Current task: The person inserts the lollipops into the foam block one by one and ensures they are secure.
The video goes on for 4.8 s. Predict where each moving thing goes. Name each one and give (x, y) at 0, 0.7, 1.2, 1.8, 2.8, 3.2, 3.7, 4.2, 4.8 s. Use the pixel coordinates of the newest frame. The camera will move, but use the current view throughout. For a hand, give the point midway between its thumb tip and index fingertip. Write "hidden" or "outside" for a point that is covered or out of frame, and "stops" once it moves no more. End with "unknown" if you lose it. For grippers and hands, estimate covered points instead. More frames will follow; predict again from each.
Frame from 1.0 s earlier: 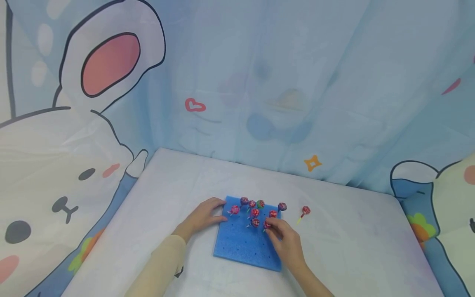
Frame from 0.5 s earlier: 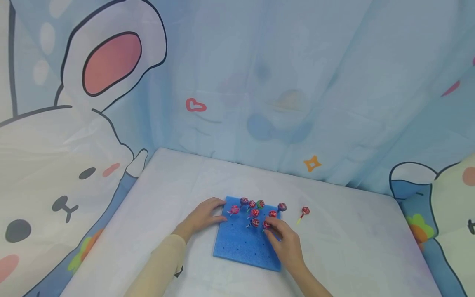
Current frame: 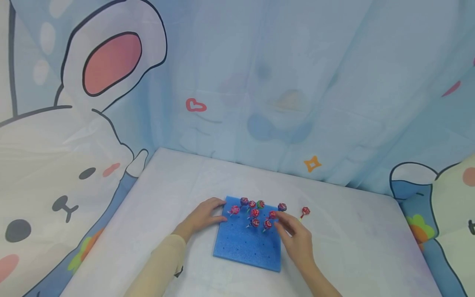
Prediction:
right hand: (288, 216) (311, 208) (318, 205) (323, 206) (319, 207) (319, 206) (318, 207) (317, 205) (312, 208)

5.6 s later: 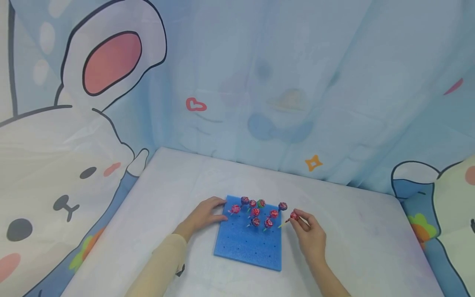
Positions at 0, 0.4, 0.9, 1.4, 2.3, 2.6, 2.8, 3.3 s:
red-wrapped lollipop with yellow stick: (292, 217) (286, 219) (283, 222) stops
right hand: (304, 213) (298, 216) (295, 218) (292, 221) (292, 222) (293, 220) (296, 217) (311, 214)

